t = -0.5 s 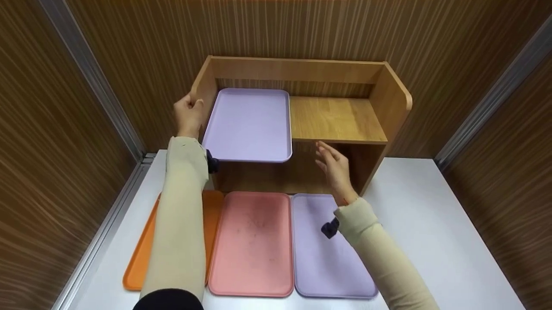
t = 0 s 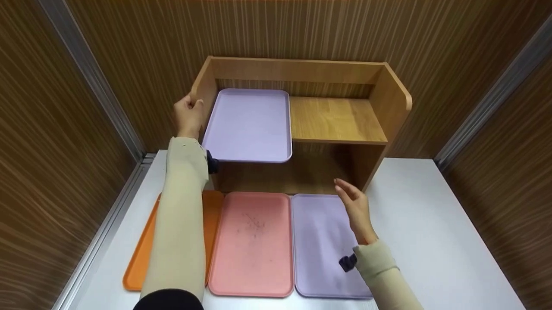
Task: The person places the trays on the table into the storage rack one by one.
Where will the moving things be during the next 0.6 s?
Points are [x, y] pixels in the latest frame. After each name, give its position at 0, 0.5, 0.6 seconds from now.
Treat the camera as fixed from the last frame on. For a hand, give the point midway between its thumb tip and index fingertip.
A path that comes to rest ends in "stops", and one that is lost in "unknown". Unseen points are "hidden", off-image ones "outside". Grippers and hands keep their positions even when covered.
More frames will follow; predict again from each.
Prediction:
right hand: [340, 182] [366, 214] [370, 219]

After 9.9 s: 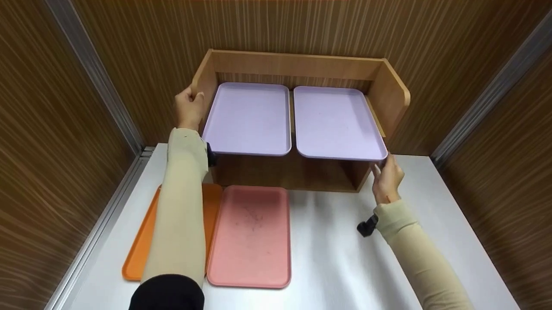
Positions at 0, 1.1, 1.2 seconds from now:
right hand: [387, 152] [325, 216] [322, 220]

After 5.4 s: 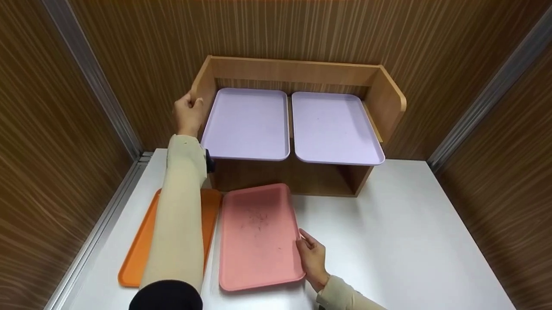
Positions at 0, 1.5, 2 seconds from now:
pink plastic tray: [260, 236] [302, 208] [315, 193]
right hand: [304, 231] [344, 210] [354, 197]

